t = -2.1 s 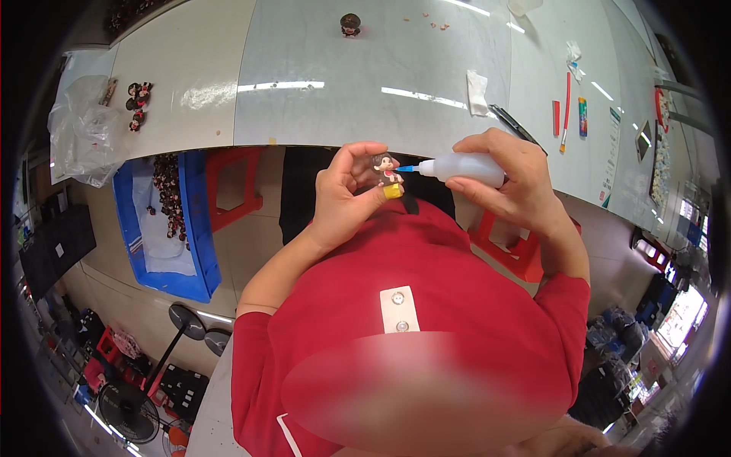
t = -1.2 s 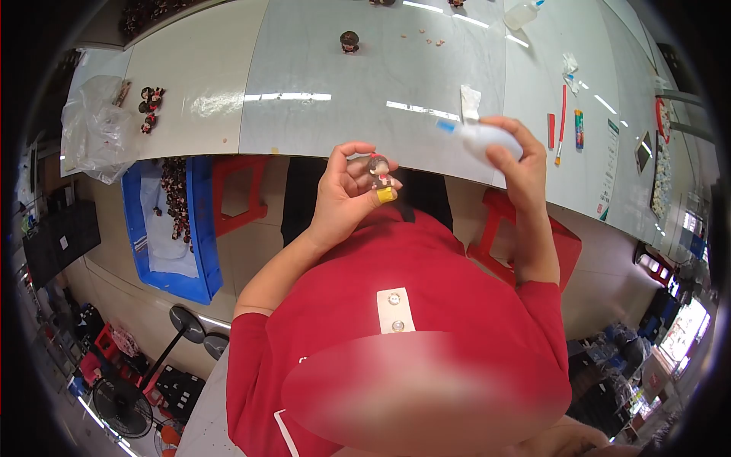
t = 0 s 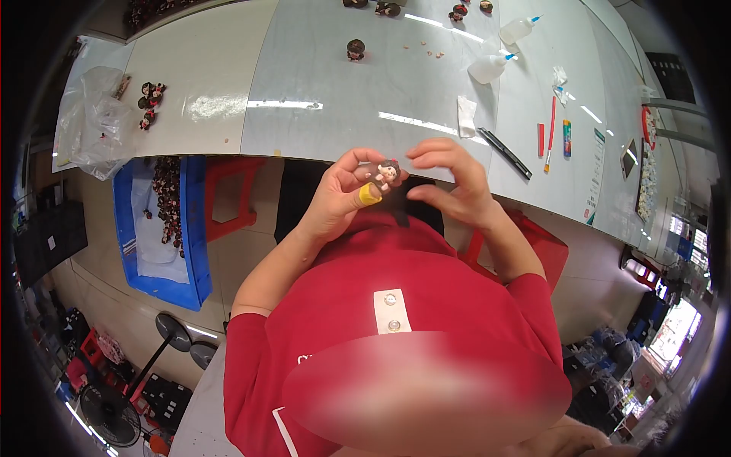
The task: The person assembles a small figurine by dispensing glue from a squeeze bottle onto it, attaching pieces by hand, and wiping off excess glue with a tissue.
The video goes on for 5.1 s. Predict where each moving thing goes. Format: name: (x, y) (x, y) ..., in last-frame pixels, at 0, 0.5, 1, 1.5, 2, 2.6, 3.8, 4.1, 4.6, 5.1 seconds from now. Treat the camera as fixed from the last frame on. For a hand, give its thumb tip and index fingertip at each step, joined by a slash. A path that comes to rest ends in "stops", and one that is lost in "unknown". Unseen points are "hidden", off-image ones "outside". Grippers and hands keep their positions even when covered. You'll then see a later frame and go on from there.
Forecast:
small dark-haired figurine: (386, 176) (397, 194) (401, 198) (405, 194) stops
left hand: (381, 193)/(384, 154) (389, 216)/(384, 183) (384, 206)/(386, 189) (387, 204)/(393, 187) (377, 188)/(388, 175) (382, 199)/(390, 188) (384, 194)/(391, 183) stops
right hand: (414, 186)/(417, 161) (402, 206)/(412, 188) (409, 205)/(412, 198) (418, 198)/(414, 195) (414, 195)/(413, 188) (417, 204)/(411, 198) stops

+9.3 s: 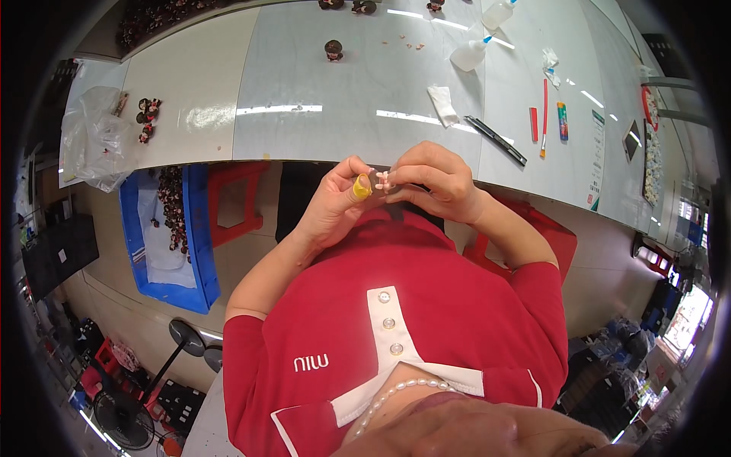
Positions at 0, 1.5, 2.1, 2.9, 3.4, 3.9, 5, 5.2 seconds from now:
small dark-haired figurine: (384, 181) (385, 189) (389, 192) (396, 192) (395, 195) (396, 202) (400, 195) (399, 193)
folded white tissue: (442, 105) (411, 182) (453, 123) (443, 121) stops
left hand: (364, 179)/(368, 177) (365, 182)/(382, 181) (365, 181)/(385, 180) (377, 186)/(385, 183) (378, 187)/(385, 186) (380, 195)/(383, 193) (382, 208)/(384, 184) (381, 208)/(381, 181)
right hand: (393, 196)/(395, 179) (424, 191)/(420, 186) (430, 128)/(438, 119) (399, 209)/(406, 192) (399, 210)/(404, 193) (402, 216)/(404, 202) (402, 201)/(410, 198) (401, 204)/(409, 195)

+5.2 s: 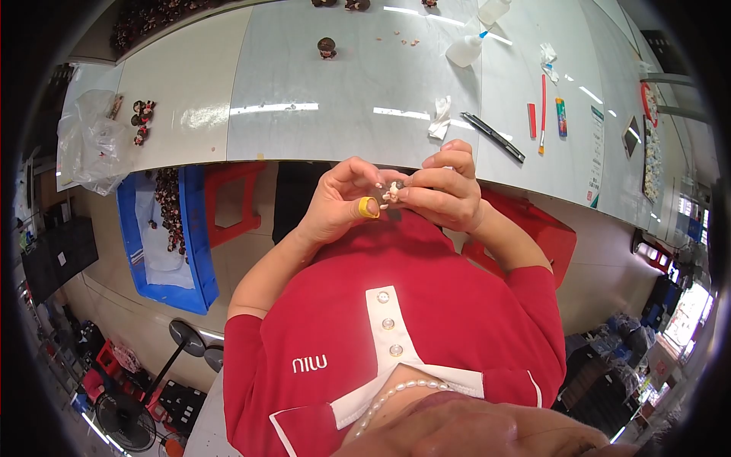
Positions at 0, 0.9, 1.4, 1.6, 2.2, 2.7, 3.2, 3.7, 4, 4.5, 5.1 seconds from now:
small dark-haired figurine: (393, 192) (386, 174) (382, 176) (381, 172) (389, 172) (396, 165) (385, 176) stops
folded white tissue: (440, 118) (407, 166) (392, 170) (391, 174) (442, 111) stops
left hand: (375, 208)/(374, 181) (383, 193)/(368, 145) (379, 191)/(366, 147) (382, 189)/(363, 146) (381, 189)/(376, 156) (377, 180)/(375, 156) (370, 183)/(371, 163) (378, 192)/(370, 167) (379, 193)/(369, 167) (375, 199)/(367, 170) (374, 199)/(366, 169)
right hand: (396, 204)/(403, 195) (418, 159)/(414, 145) (398, 164)/(398, 156) (401, 168)/(400, 161) (431, 121)/(434, 108) (400, 172)/(396, 154) (394, 193)/(394, 172) (389, 186)/(390, 176) stops

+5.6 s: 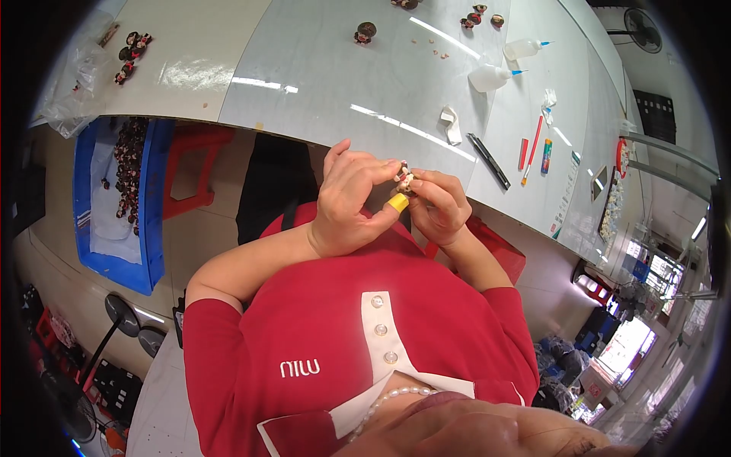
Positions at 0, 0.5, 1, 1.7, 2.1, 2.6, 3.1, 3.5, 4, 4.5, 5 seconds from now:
left hand: (392, 197)/(398, 171) (395, 195)/(397, 168) (396, 191)/(396, 169) (395, 189)/(398, 168) (397, 190)/(400, 168) (400, 195)/(401, 167) (395, 176)/(418, 167) (402, 181)/(418, 169) (392, 179)/(419, 171) stops

